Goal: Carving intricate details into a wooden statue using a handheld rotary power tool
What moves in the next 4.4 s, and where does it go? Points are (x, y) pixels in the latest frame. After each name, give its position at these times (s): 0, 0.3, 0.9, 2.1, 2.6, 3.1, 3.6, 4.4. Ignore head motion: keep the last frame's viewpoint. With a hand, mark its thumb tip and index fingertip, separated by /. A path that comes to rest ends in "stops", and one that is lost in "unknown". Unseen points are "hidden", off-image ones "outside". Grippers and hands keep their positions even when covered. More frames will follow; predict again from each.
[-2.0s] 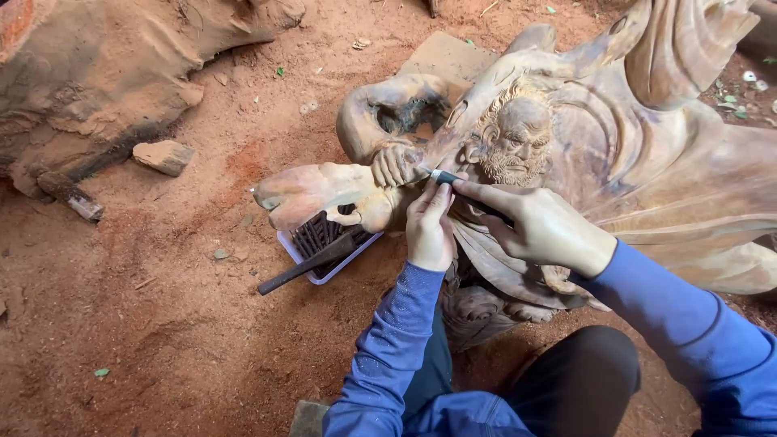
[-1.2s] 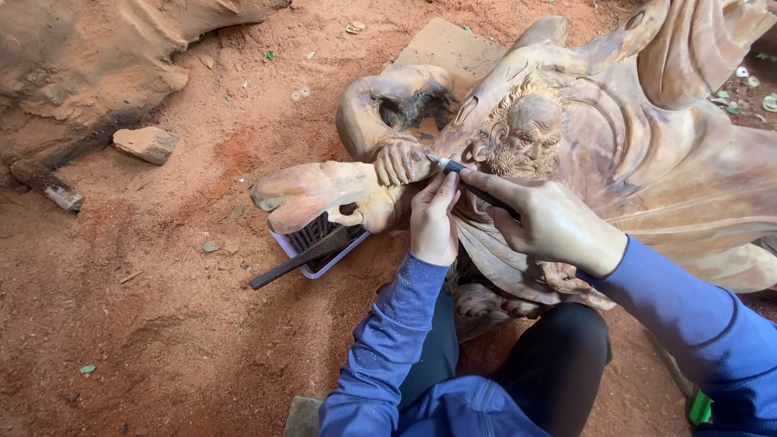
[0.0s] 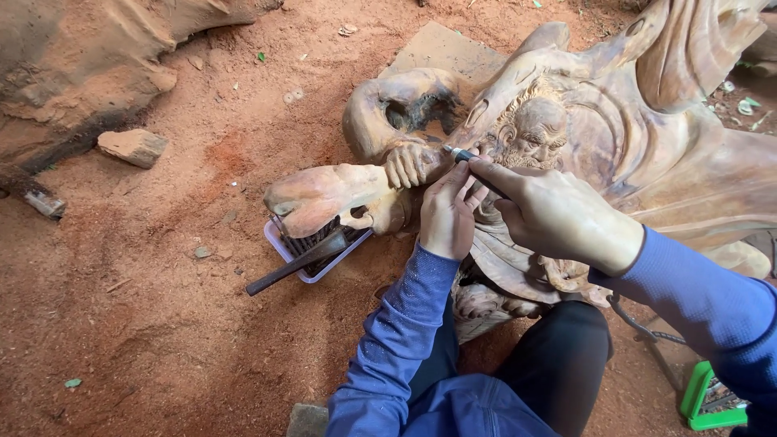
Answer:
black handheld rotary carving tool: (492, 181) (482, 179) (477, 175) (493, 184) (494, 190) (512, 178) (510, 190) (541, 173)
left hand: (466, 160)/(479, 156) (453, 165)/(467, 159) (458, 161)/(471, 154) (463, 161)/(475, 149) (461, 167)/(470, 185) (484, 155)/(492, 164) (483, 169)/(486, 180) (519, 144)/(524, 145)
right hand: (500, 204)/(474, 166) (489, 203)/(462, 168) (486, 195)/(458, 165) (504, 204)/(473, 160) (505, 213)/(473, 169) (522, 201)/(497, 153) (515, 212)/(493, 173) (533, 189)/(523, 149)

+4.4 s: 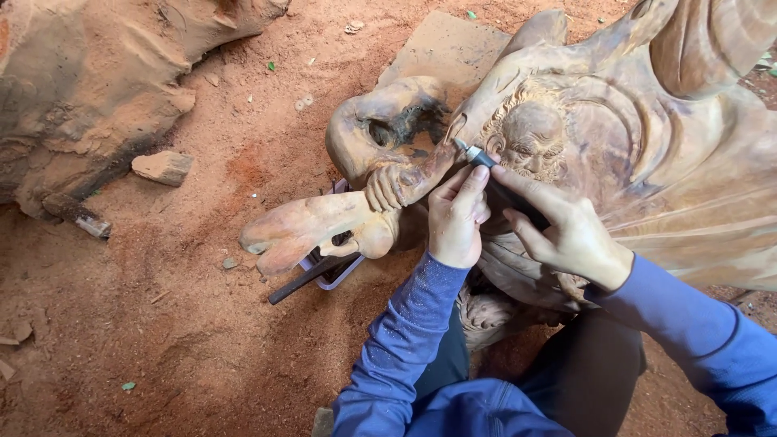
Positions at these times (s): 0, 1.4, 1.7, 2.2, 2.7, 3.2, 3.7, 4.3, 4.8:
black handheld rotary carving tool: (511, 194) (495, 207) (495, 204) (511, 229) (518, 222) (570, 186) (551, 194) (527, 208) (524, 207)
left hand: (487, 164)/(493, 164) (470, 179)/(480, 190) (471, 173)/(479, 188) (517, 205)/(519, 215) (508, 175)/(524, 172) (525, 171)/(544, 153) (501, 171)/(522, 156) (493, 170)/(511, 164) (485, 173)/(504, 165)
right hand: (504, 212)/(488, 171) (489, 221)/(488, 183) (488, 217)/(493, 176) (498, 247)/(525, 206) (513, 233)/(521, 181) (576, 214)/(548, 182) (562, 214)/(523, 182) (522, 225)/(514, 165) (525, 222)/(515, 165)

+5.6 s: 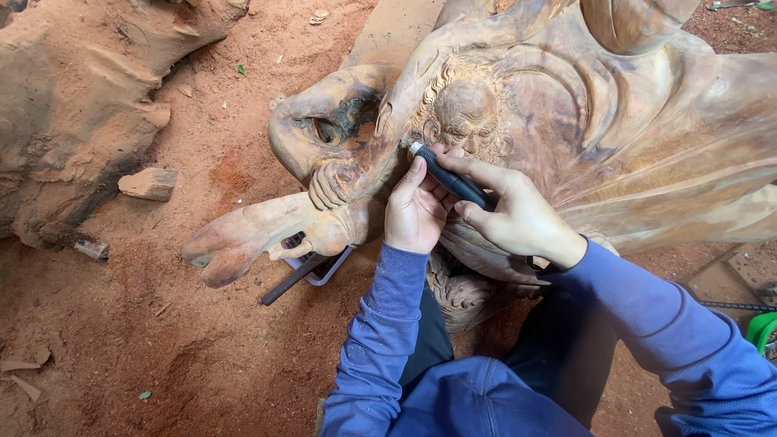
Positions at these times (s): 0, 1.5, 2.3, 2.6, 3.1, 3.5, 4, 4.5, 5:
black handheld rotary carving tool: (461, 186) (472, 161) (473, 155) stops
left hand: (421, 158)/(441, 145) (426, 151)/(449, 133) (425, 145)/(447, 129) (427, 143)/(449, 128) (431, 145)/(447, 128) (433, 142)/(450, 127) stops
right hand: (456, 205)/(435, 155) (488, 179)/(444, 155) (488, 175)/(445, 145) (492, 175)/(449, 145) (495, 177)/(448, 133) (496, 174)/(451, 128) (490, 175)/(450, 132) (492, 176)/(450, 128) (483, 175)/(450, 129)

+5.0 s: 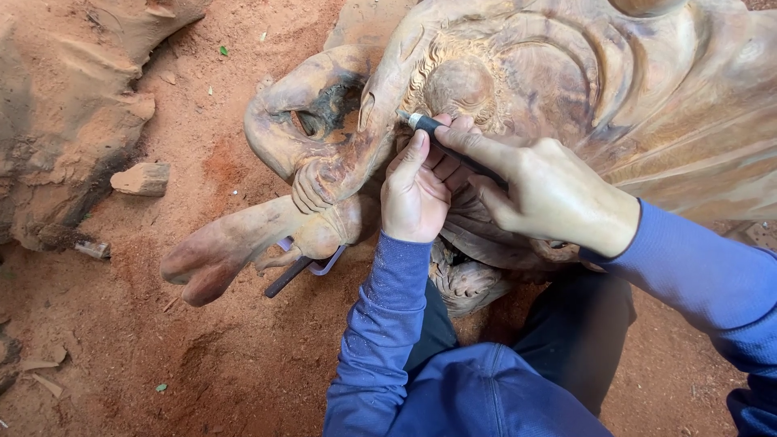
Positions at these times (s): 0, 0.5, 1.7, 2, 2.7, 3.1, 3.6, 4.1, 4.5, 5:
black handheld rotary carving tool: (469, 154) (465, 156) (461, 173) (453, 173) (455, 176) (454, 216) (424, 200) (441, 247) (439, 246) (465, 217)
left hand: (424, 137)/(446, 118) (421, 134)/(447, 116) (427, 155)/(437, 156) (419, 152)/(427, 153) (424, 144)/(435, 157) (415, 178)/(428, 159) (394, 163)/(406, 147) (432, 214)/(445, 196) (429, 210)/(441, 194) (436, 177)/(455, 162)
right hand: (478, 181)/(438, 130) (471, 182)/(434, 128) (461, 202)/(428, 170) (452, 198)/(425, 167) (450, 199)/(429, 156) (444, 233)/(428, 198) (416, 215)/(407, 175) (437, 265)/(446, 219) (432, 268)/(441, 217) (460, 243)/(461, 179)

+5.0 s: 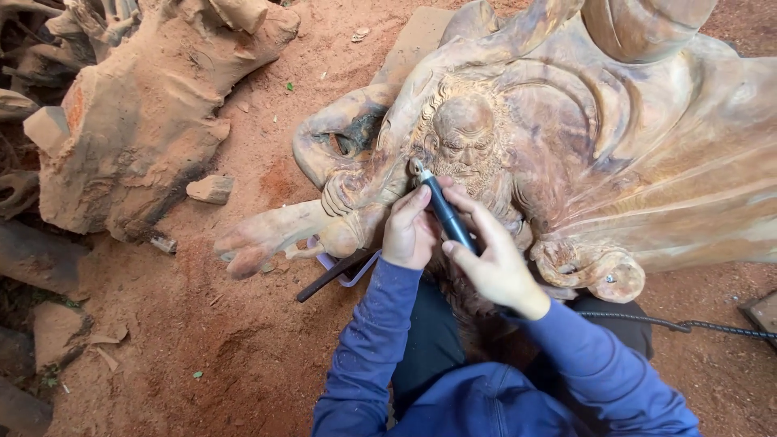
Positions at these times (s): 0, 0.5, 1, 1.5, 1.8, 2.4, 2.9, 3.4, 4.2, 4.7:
black handheld rotary carving tool: (452, 222) (451, 204) (450, 202) (438, 255) (410, 255) (390, 226) (386, 226) (384, 225) (385, 229) (395, 250)
left hand: (429, 187)/(448, 176) (416, 173)/(437, 160) (414, 172)/(436, 158) (428, 224)/(444, 217) (404, 218)/(424, 211) (392, 191)/(400, 194) (393, 193)/(409, 188) (387, 195)/(407, 187) (386, 200)/(407, 193) (390, 224)/(413, 213)
right hand: (446, 244)/(448, 189) (455, 225)/(450, 172) (453, 221)/(446, 167) (432, 276)/(441, 225) (399, 273)/(415, 221) (376, 238)/(406, 196) (369, 236)/(402, 193) (365, 235)/(401, 190) (367, 239)/(401, 193) (379, 268)/(402, 216)

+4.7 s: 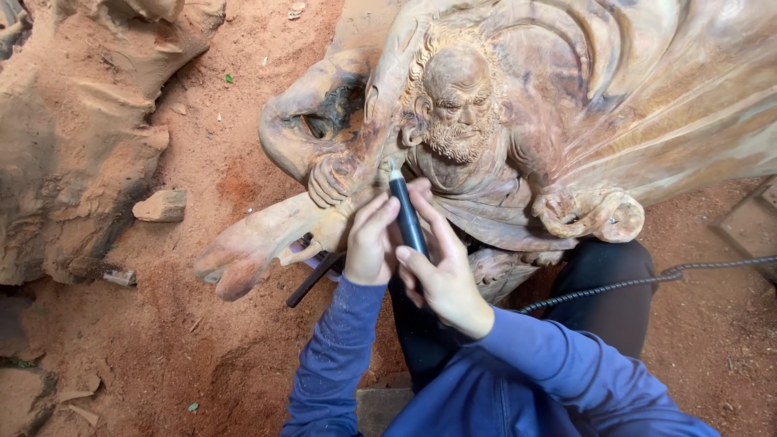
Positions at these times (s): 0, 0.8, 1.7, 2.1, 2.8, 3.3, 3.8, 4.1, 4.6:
black handheld rotary carving tool: (410, 227) (523, 258) (427, 173) (420, 171) (421, 170) (424, 169) stops
left hand: (400, 199)/(420, 183) (511, 233)/(531, 213) (409, 135)/(435, 127) (398, 135)/(425, 123) (395, 137)/(424, 124) (402, 136)/(427, 122) (404, 134)/(426, 119) (408, 129)/(438, 123) (409, 133)/(431, 120)
right hand: (399, 249)/(413, 187) (511, 280)/(519, 225) (418, 186)/(432, 132) (411, 187)/(430, 133) (411, 182)/(429, 125) (414, 185)/(431, 126) (419, 185)/(438, 113) (420, 188)/(434, 130) (417, 193)/(433, 132)

